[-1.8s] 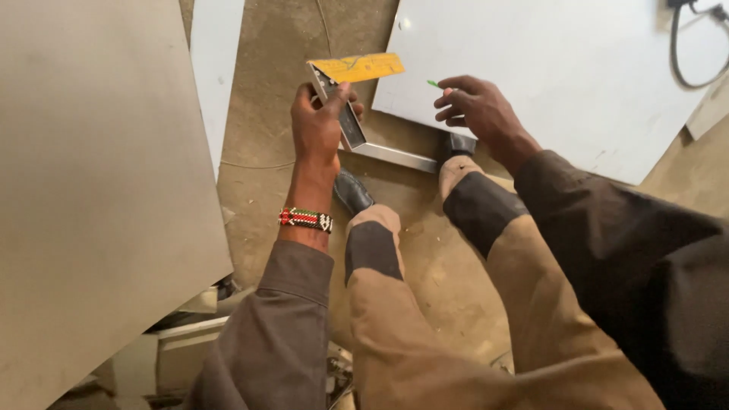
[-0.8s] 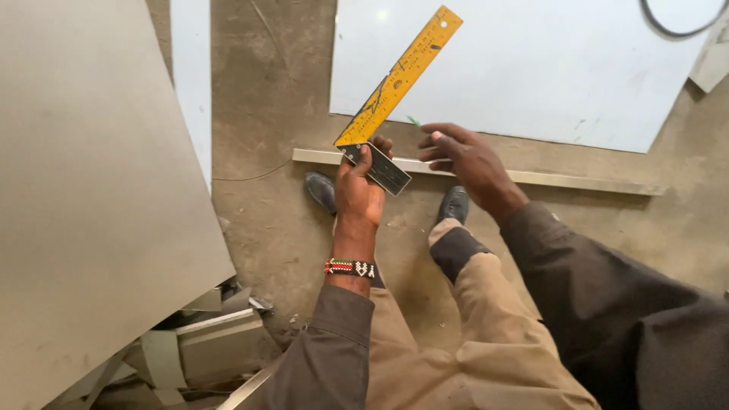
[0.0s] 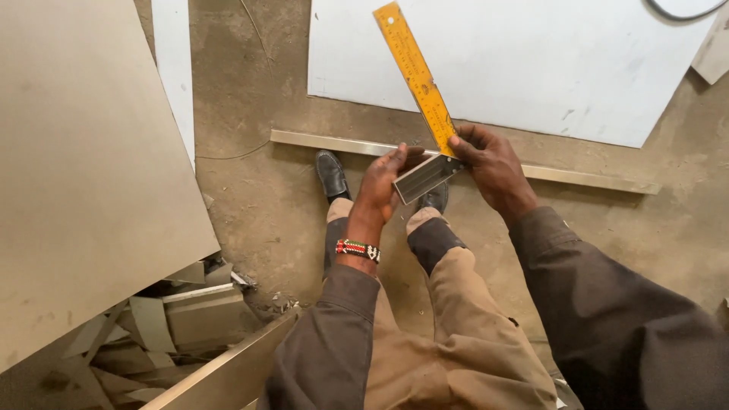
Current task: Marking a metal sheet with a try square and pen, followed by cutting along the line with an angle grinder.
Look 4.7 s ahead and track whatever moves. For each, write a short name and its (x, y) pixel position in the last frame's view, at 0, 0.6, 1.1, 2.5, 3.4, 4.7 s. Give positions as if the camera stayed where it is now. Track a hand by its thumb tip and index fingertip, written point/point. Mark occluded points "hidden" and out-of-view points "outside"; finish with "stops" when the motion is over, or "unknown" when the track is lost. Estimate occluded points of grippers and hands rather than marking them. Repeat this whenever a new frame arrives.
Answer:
try square with yellow blade: (431, 114) (283, 83) (567, 33) outside hidden hidden
green pen: hidden hidden (571, 91) outside hidden hidden
left hand: (404, 146)/(417, 148) (325, 106)/(319, 106) (585, 90)/(558, 75) outside unknown
right hand: (448, 137)/(446, 133) (319, 132)/(324, 125) (570, 120)/(569, 103) outside unknown

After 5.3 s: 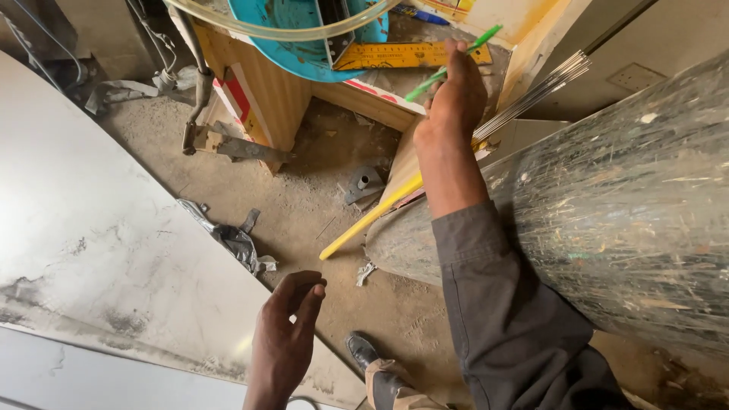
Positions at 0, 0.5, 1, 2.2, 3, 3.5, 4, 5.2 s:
left hand: (320, 287)/(324, 282) (289, 292)/(293, 295) outside outside outside outside outside outside
right hand: (459, 53)/(448, 42) (445, 84)/(448, 73) (287, 239)/(286, 234) unknown

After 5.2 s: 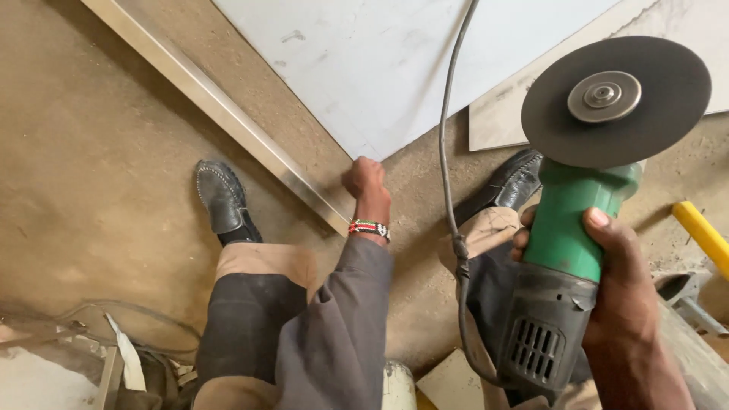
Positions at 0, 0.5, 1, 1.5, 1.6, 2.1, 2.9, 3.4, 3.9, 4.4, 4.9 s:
green and black angle grinder: (573, 222) (624, 218) outside (722, 190) (659, 199) (495, 313) (377, 287) (359, 264) (362, 265) stops
large white metal sheet: (387, 51) (386, 40) outside outside outside stops
left hand: (365, 166)/(352, 167) (411, 159)/(404, 149) (427, 185)/(407, 158) (413, 170)/(405, 156) (403, 172)/(404, 167) (381, 172)/(375, 180) (309, 236)/(321, 240) (317, 241)/(331, 249) (323, 243)/(334, 252) (323, 239)/(336, 248) (318, 239)/(330, 246)
right hand: (590, 215)/(540, 198) (649, 206)/(577, 203) outside/(692, 177) outside/(677, 159) (689, 187)/(629, 165) (518, 309)/(461, 279) (383, 276)/(409, 259) (360, 250)/(387, 244) (365, 253)/(391, 246) stops

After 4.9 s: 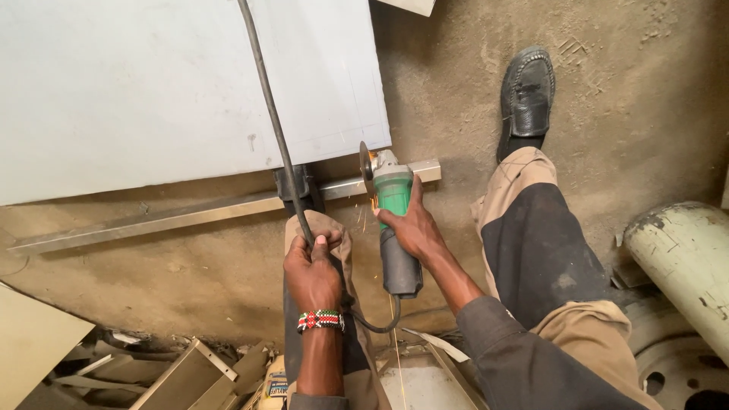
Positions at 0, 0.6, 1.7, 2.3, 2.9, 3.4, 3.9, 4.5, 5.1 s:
right hand: (374, 212)/(417, 174) (375, 214)/(416, 177) (377, 213)/(417, 177) (379, 207)/(419, 171) (381, 206)/(421, 172) (382, 204)/(423, 168) (386, 206)/(425, 173) (383, 200)/(422, 164) (389, 202)/(425, 167)

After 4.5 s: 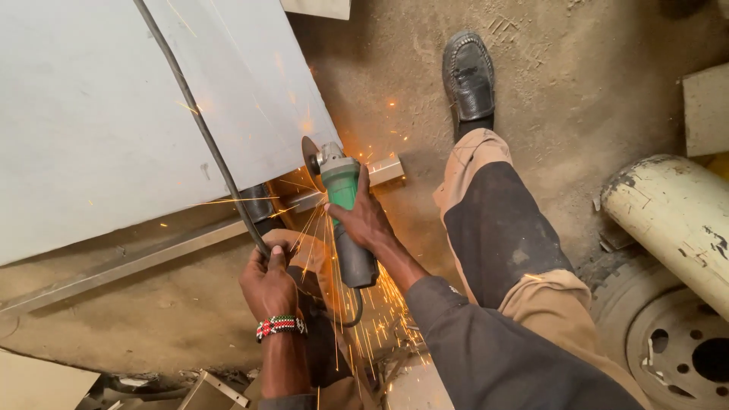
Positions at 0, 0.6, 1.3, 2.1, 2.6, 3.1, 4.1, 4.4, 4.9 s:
green and black angle grinder: (346, 207) (348, 207) (347, 203) (371, 190) (330, 55) (326, 137) (329, 143) (322, 146) (319, 147)
left hand: (278, 248)/(287, 241) (277, 246)/(285, 239) (281, 244)/(288, 238) (300, 233)/(303, 222) (410, 276)/(409, 246) (260, 377)/(269, 361) (277, 359)/(282, 347) stops
right hand: (324, 204)/(363, 162) (333, 205)/(368, 165) (329, 201)/(366, 159) (331, 202)/(365, 140) (330, 102)/(319, 38) (337, 166)/(294, 111) (343, 171)/(301, 120) (336, 175)/(298, 122) (335, 176)/(294, 128)

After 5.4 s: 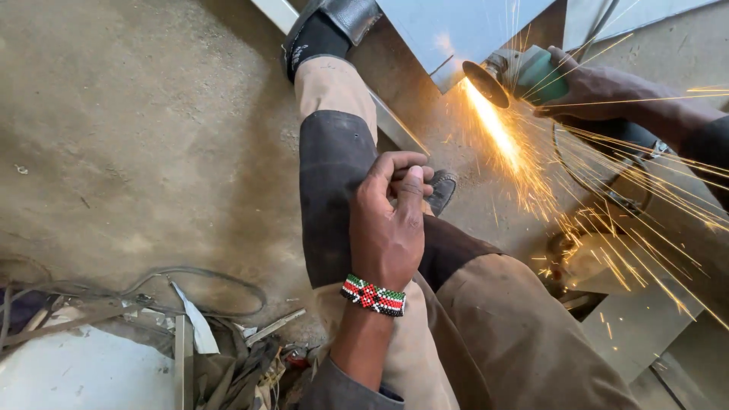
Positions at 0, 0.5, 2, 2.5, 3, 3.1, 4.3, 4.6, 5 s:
green and black angle grinder: (556, 85) (554, 88) (544, 73) (542, 72) (550, 78) (546, 83) (539, 89) (543, 85) (566, 98)
right hand: (537, 114)/(545, 49) (537, 118)/(542, 58) (526, 104)/(533, 42) (571, 100)/(586, 24) (624, 120)/(638, 54) (608, 125)/(622, 63) (521, 117)/(535, 58) (539, 113)/(552, 56) (568, 128)/(589, 81)

